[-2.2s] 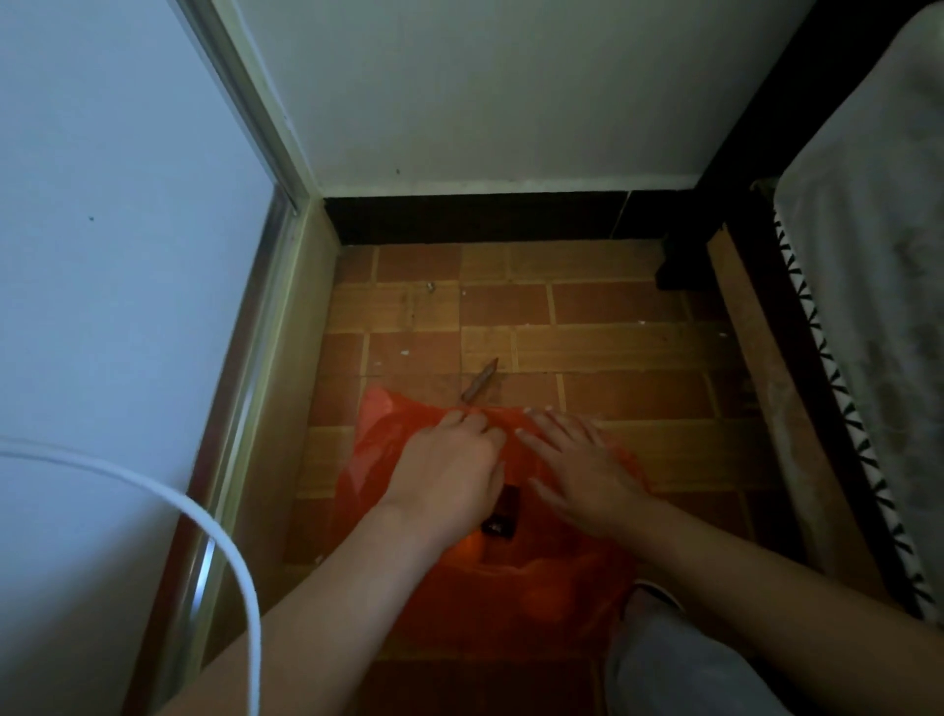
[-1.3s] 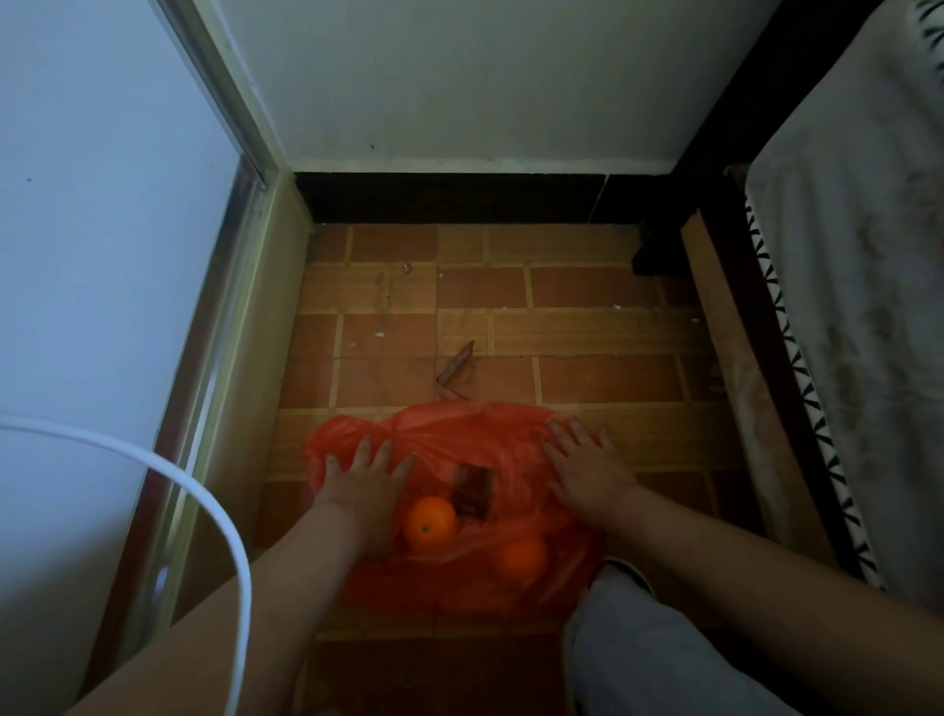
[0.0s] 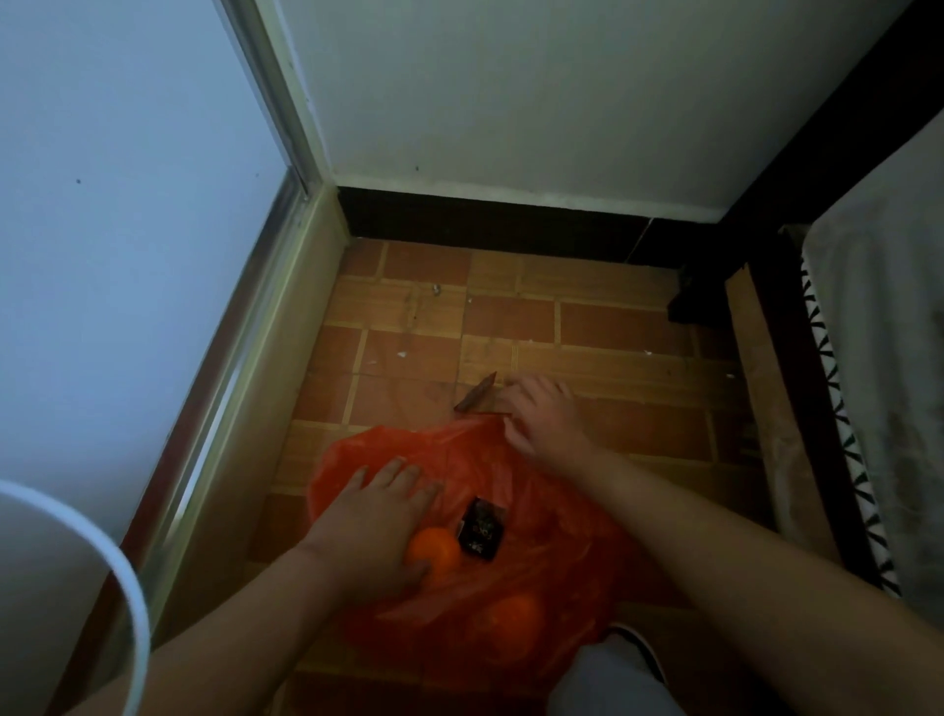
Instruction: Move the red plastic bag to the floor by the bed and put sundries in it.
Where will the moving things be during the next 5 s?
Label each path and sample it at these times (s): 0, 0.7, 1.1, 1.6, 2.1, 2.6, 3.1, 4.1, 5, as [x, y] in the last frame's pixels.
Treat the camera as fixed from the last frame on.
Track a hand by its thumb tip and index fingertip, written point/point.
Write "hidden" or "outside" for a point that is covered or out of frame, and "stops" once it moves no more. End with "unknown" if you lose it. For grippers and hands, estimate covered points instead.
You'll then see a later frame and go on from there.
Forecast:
small snack packet: [475, 393] [482, 405] [488, 430] [415, 485] [415, 485] [415, 485] [415, 485] [415, 485] hidden
left hand: [437, 554]/[444, 466] [432, 496]/[434, 427] [406, 491]/[415, 427] [400, 489]/[407, 440] [357, 504]/[391, 437] [355, 453]/[384, 446] [418, 493]/[419, 475] [412, 548]/[406, 537] [425, 478]/[430, 464]
right hand: [506, 417]/[500, 393] [514, 393]/[502, 397] [514, 431]/[508, 428] [496, 494]/[484, 493] [568, 513]/[551, 462] [556, 470]/[543, 422] [537, 474]/[529, 458] [498, 456]/[494, 448] [512, 412]/[505, 406]

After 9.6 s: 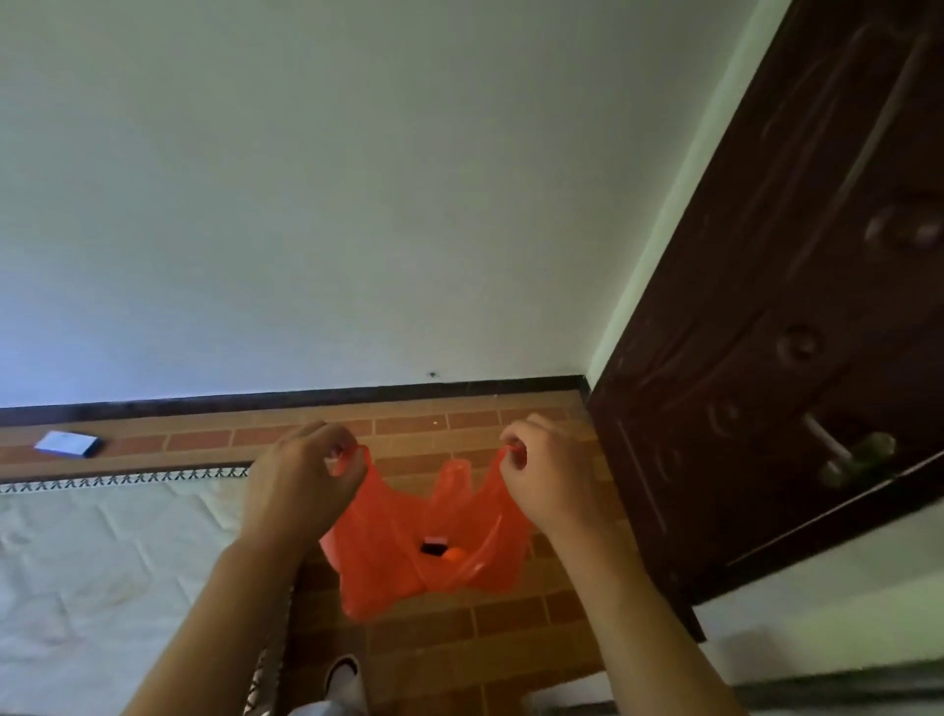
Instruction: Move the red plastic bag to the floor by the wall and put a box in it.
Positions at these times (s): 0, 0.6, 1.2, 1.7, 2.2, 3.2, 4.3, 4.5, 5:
red plastic bag: [428, 539] [344, 365] [328, 272] [339, 236] [303, 221] [116, 204] outside outside outside
left hand: [359, 457]/[355, 460] [289, 294]/[286, 291] [277, 237]/[274, 236] [275, 203]/[273, 201] [234, 196]/[234, 193] [46, 209]/[43, 207] outside outside outside
right hand: [505, 452]/[499, 438] [429, 293]/[423, 288] [383, 224]/[379, 221] [369, 189]/[361, 186] [319, 177]/[311, 175] [118, 165]/[108, 166] outside outside outside

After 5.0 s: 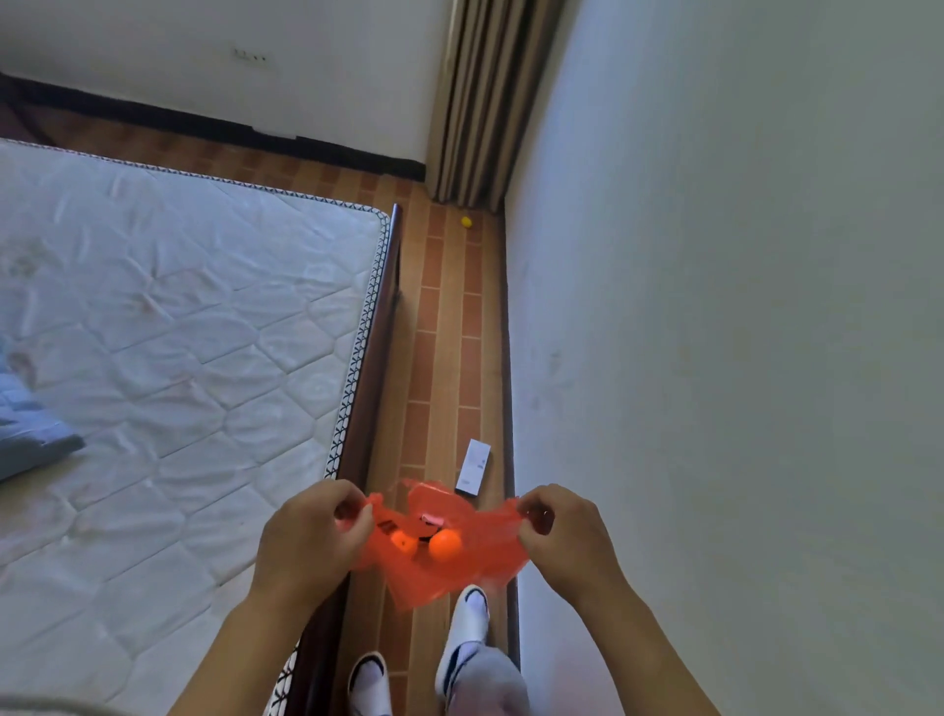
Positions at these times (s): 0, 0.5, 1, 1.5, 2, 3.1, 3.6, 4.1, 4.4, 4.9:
red plastic bag: [440, 546] [456, 481] [463, 499] [452, 515] [429, 532] [441, 524] stops
left hand: [371, 510]/[360, 517] [393, 472]/[390, 470] [423, 474]/[421, 477] [421, 489]/[415, 494] [421, 503]/[421, 501] [427, 541]/[436, 500] [422, 546]/[426, 511] [431, 537]/[435, 507] [419, 512]/[429, 491] [427, 519]/[433, 504]
right hand: [527, 525]/[514, 518] [522, 486]/[514, 479] [513, 506]/[508, 496] [478, 511]/[478, 509] [439, 516]/[439, 500] [437, 535]/[442, 529] [438, 519]/[438, 489] [452, 501]/[447, 477] [427, 538]/[431, 516] [433, 555]/[430, 545]

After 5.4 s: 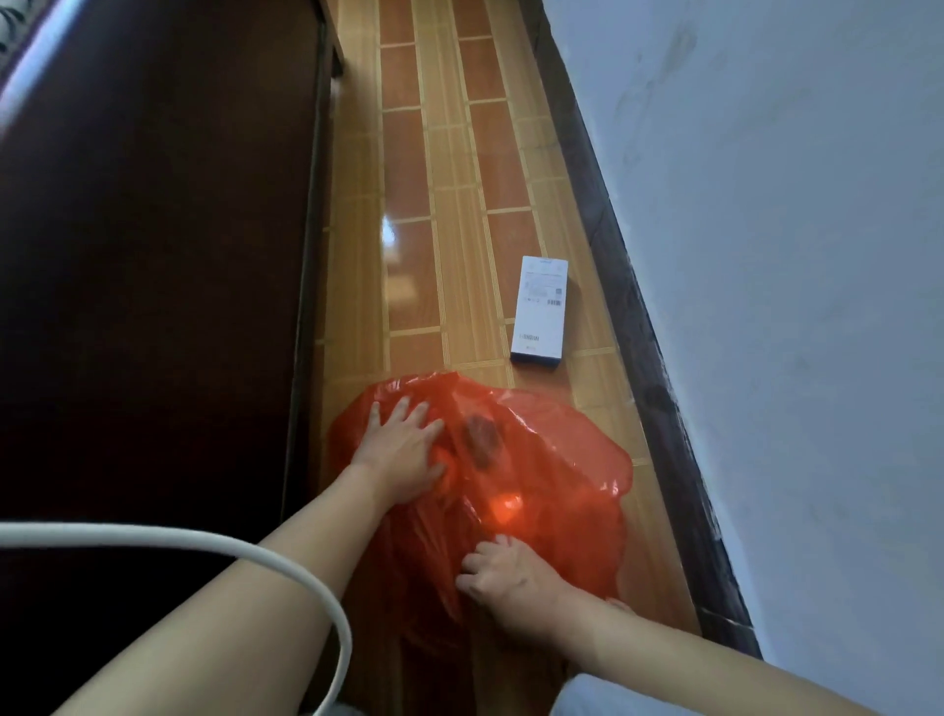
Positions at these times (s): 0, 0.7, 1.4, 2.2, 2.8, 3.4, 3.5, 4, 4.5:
red plastic bag: [479, 495] [484, 489] [486, 489] [491, 451] [499, 460] [491, 461] [488, 462] [485, 468] [482, 484]
white and blue box: [540, 310] [540, 310] [540, 310] [540, 310] [540, 310] [538, 300] [528, 294] [523, 377] [508, 440]
left hand: [450, 456]/[443, 412] [417, 489]/[437, 425] [394, 432]/[406, 429] [446, 415]/[413, 367] [462, 419]/[451, 375] [450, 447]/[433, 390] [446, 447]/[429, 390] [449, 492]/[419, 435] [405, 438]/[406, 430]
right hand: [483, 605]/[485, 603] [551, 443]/[529, 394] [490, 465]/[478, 441] [562, 403]/[538, 371] [542, 372]/[545, 342] [505, 349]/[560, 302] [511, 336]/[558, 296] [561, 424]/[559, 352] [555, 449]/[527, 400]

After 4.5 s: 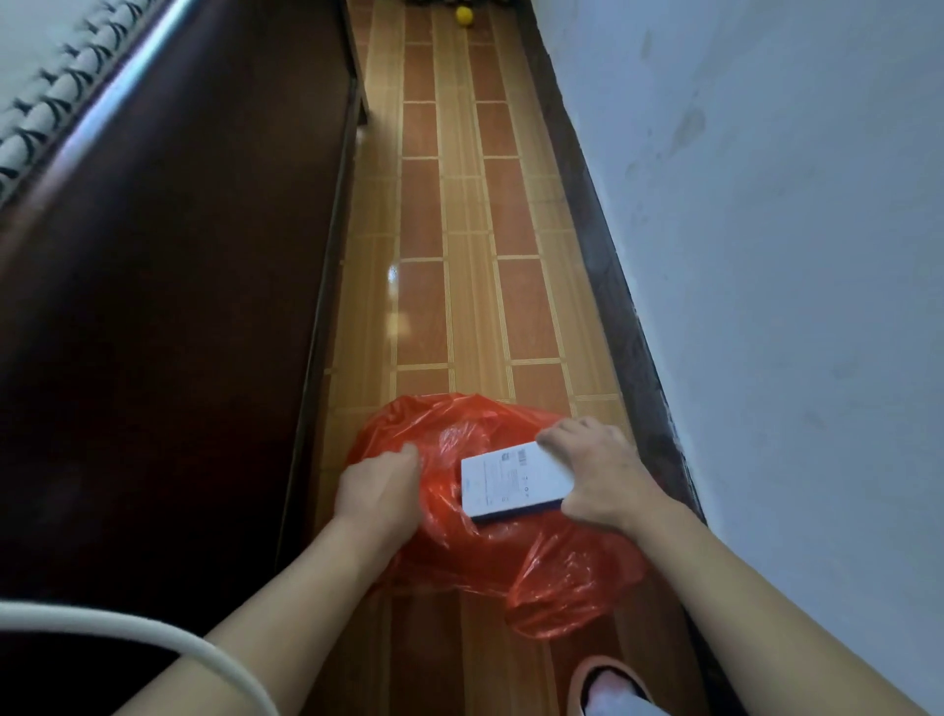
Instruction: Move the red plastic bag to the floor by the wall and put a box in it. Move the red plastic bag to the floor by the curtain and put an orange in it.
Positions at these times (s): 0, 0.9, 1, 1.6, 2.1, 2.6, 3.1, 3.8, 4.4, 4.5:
red plastic bag: [490, 524] [498, 507] [497, 511] [496, 501] [502, 501] [495, 463] hidden hidden hidden hidden
white and blue box: [516, 480] [466, 464] [468, 468] [475, 474] [476, 473] [483, 452] hidden hidden hidden hidden
left hand: [414, 473]/[415, 465] [457, 480]/[444, 440] [448, 485]/[447, 436] [434, 463]/[458, 429] [466, 413]/[468, 413] [440, 449]/[453, 407] unknown
right hand: [565, 491]/[538, 440] [511, 552]/[508, 501] [518, 578]/[502, 527] [529, 564]/[515, 551] [544, 441]/[527, 432] [598, 417]/[594, 409] unknown

